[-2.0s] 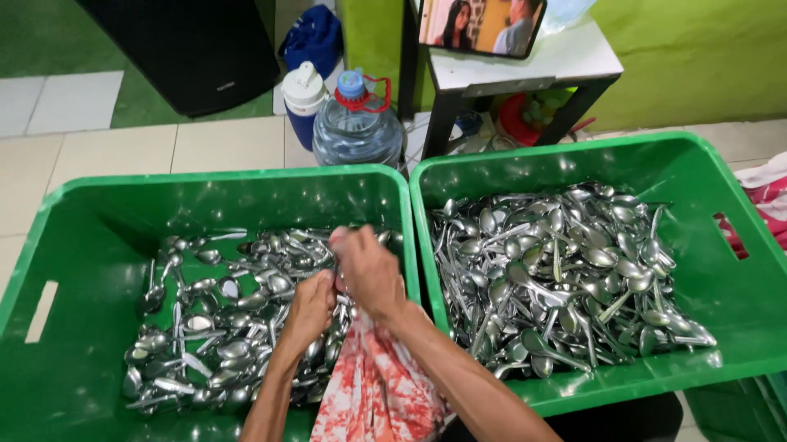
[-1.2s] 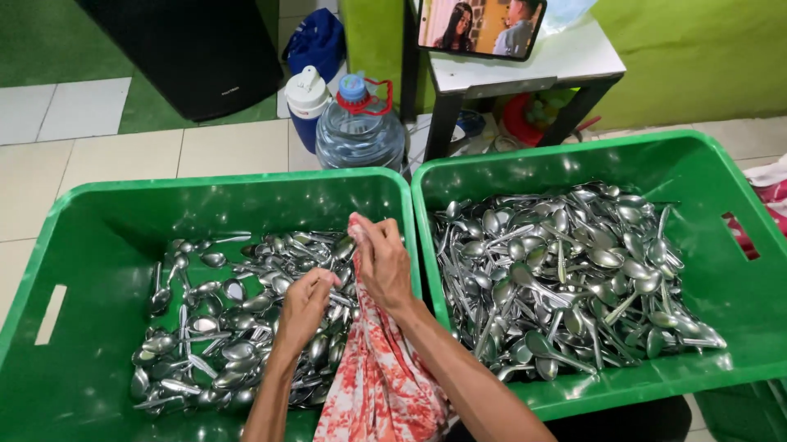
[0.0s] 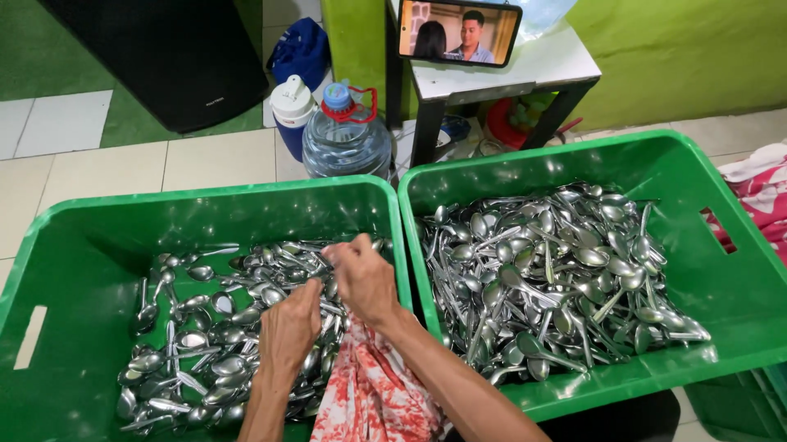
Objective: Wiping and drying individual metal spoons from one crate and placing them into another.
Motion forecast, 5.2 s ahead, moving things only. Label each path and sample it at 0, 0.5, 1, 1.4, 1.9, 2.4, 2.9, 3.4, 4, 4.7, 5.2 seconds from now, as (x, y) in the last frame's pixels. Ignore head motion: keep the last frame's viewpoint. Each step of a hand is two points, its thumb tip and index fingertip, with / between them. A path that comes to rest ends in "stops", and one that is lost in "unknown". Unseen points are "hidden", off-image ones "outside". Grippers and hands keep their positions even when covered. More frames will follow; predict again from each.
red and white floral cloth: (373, 387) (371, 369) (369, 374) (375, 383) (372, 369) (379, 374) (378, 374) (381, 386) (372, 407) (387, 378) (373, 397)
metal spoon: (326, 277) (339, 263) (320, 244) (325, 240) (327, 288) (270, 305) (274, 280) (241, 281) hidden hidden hidden
left hand: (318, 293)/(318, 294) (325, 284)/(336, 274) (319, 274)/(328, 282) (315, 285)/(327, 282) (296, 258)/(311, 259) (233, 269)/(253, 255) (256, 272)/(276, 262) (225, 257)/(225, 249) (257, 259)/(268, 254) (321, 251)/(315, 250) (259, 282)/(254, 280)
right hand: (339, 253)/(330, 252) (356, 240)/(343, 240) (357, 244)/(356, 225) (325, 266)/(317, 262) (318, 281)/(320, 284) (313, 298)/(309, 299) (297, 318)/(280, 308) (334, 352)/(341, 364) (345, 354)/(347, 369) (340, 359)/(340, 359) (328, 358)/(338, 364)

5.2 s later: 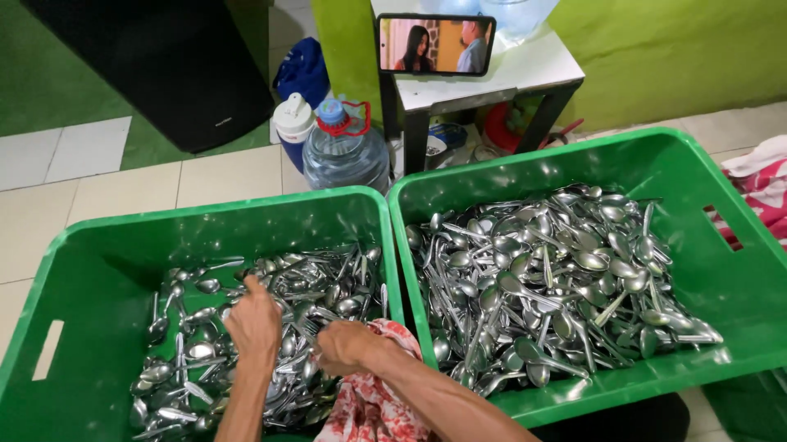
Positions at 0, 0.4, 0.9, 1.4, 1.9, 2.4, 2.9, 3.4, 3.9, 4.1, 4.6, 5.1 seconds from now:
red and white floral cloth: (373, 399) (368, 396) (367, 399) (368, 392) (373, 391) (367, 382) (366, 381) (369, 384) (363, 374) (365, 381) stops
metal spoon: hidden (300, 283) (293, 281) (294, 285) (281, 294) (279, 300) (305, 289) (288, 299) (292, 315) (309, 308) (283, 316) (295, 303)
left hand: (261, 290)/(257, 289) (282, 281)/(286, 289) (264, 285)/(270, 288) (286, 284)/(292, 289) (240, 283)/(259, 279) (256, 278)/(289, 281) (298, 274)/(325, 276) (268, 284)/(293, 274) (271, 282)/(296, 278) (296, 278)/(306, 259) (238, 288)/(277, 260) (282, 284)/(300, 262)
right hand: (328, 361)/(337, 367) (326, 287)/(322, 279) (325, 280)/(328, 277) (315, 299)/(318, 297) (320, 302)/(315, 301) (301, 314)/(292, 312) (314, 276)/(318, 286) (300, 325)/(296, 325) (313, 286)/(316, 280) (323, 292)/(320, 284) (284, 321)/(278, 309) (301, 298)/(293, 283)

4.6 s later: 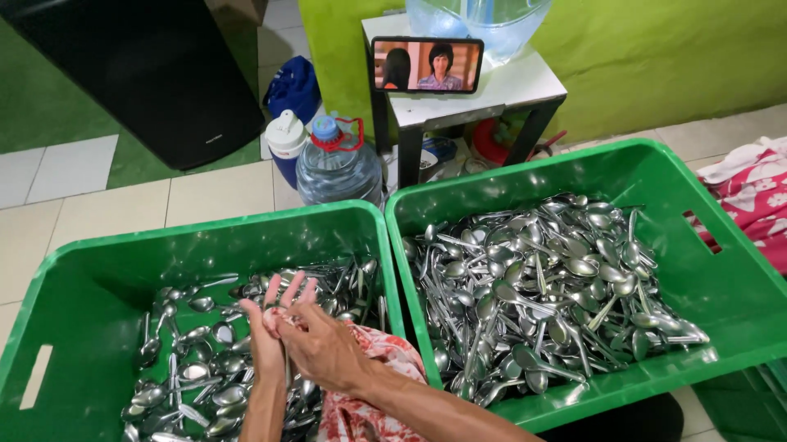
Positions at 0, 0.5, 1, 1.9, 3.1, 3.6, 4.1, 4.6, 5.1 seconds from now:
metal spoon: (283, 331) (295, 318) (266, 320) (259, 324) (258, 332) (300, 303) (284, 309) (283, 313) (262, 328)
left hand: (238, 304)/(276, 274) (282, 298)/(299, 276) (234, 310)/(255, 304) (208, 311)/(233, 305) (228, 298)/(239, 289) (272, 292)/(310, 273) (264, 301)/(294, 293) (262, 298)/(289, 294) (220, 308)/(238, 303)
right hand: (285, 336)/(278, 324) (301, 312)/(292, 298) (294, 342)/(302, 355) (294, 349)/(303, 362) (295, 368)/(302, 378) (302, 323)/(300, 326) (299, 335)/(298, 337) (294, 355)/(282, 325) (317, 343)/(310, 331)

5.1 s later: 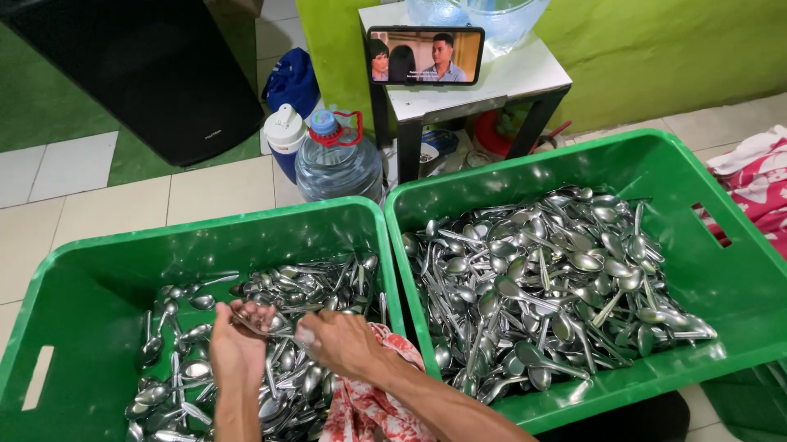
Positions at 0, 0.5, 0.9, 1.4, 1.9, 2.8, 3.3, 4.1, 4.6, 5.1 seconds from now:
red and white floral cloth: (371, 395) (365, 394) (371, 398) (370, 399) (370, 394) (374, 436) (379, 420) (383, 385) stops
metal spoon: (261, 328) (275, 313) (259, 322) (269, 310) (309, 319) hidden hidden hidden hidden hidden
left hand: (218, 308)/(236, 303) (260, 302)/(272, 304) (220, 308)/(230, 303) (238, 305)/(272, 294) (297, 301)/(327, 309) (297, 286)/(306, 284) (254, 327)/(253, 321) (254, 317)/(255, 331) (251, 318)/(250, 333) (233, 321)/(237, 305)
right hand: (317, 342)/(310, 330) (298, 325)/(287, 304) (307, 341)/(311, 341) (282, 344)/(271, 328) (313, 300)/(313, 298) (335, 386)/(342, 387) (334, 378)/(344, 387) (339, 371)/(345, 384) stops

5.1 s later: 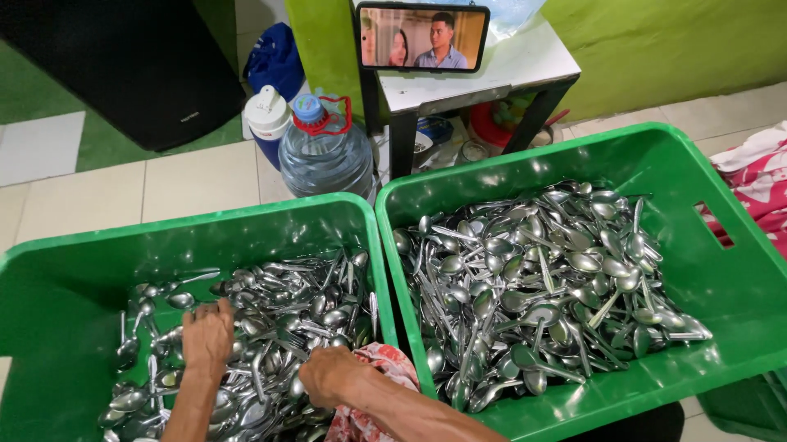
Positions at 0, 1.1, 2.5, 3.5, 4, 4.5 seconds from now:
red and white floral cloth: (371, 399) (360, 417) (361, 425) (361, 419) (360, 427) (357, 416)
metal spoon: hidden (269, 307) (275, 321) (263, 320) (287, 321) (294, 319)
left hand: (215, 328)/(219, 310) (237, 316)/(249, 325) (261, 315)/(273, 323) (232, 320)/(242, 321) (282, 316)/(293, 320) (298, 326)/(298, 299)
right hand: (330, 386)/(333, 400) (307, 321)/(300, 322) (290, 328)/(295, 330) (309, 324)/(308, 321) (297, 320)/(292, 316) (307, 309)/(304, 305)

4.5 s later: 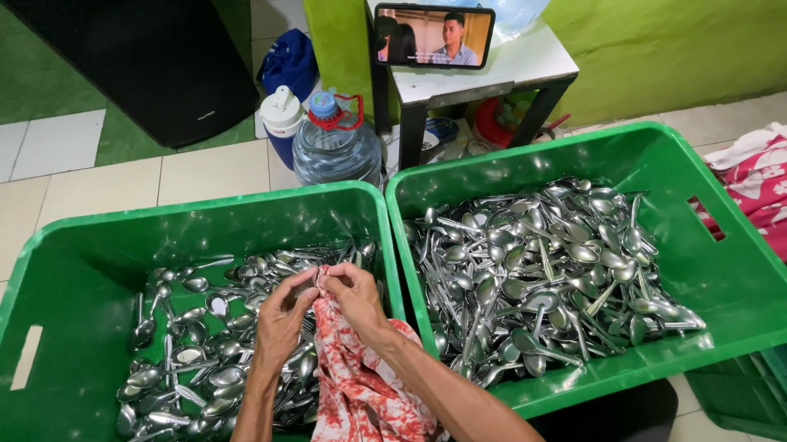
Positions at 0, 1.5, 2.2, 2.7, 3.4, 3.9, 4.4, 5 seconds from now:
metal spoon: (310, 289) (309, 289) (274, 298) (270, 302) (318, 232) (279, 272) (313, 266) (305, 301)
left hand: (314, 294)/(314, 271) (311, 293)/(308, 272) (257, 287)/(241, 266) (239, 287)/(226, 270) (347, 325)/(339, 340) (289, 284)/(302, 285) (303, 298)/(315, 308) (303, 313)/(315, 318)
right hand: (322, 280)/(319, 277) (320, 287)/(314, 287) (311, 314)/(300, 316) (298, 320)/(305, 314) (335, 265)/(328, 269) (303, 301)/(302, 303) (321, 291)/(307, 265) (306, 294)/(305, 285)

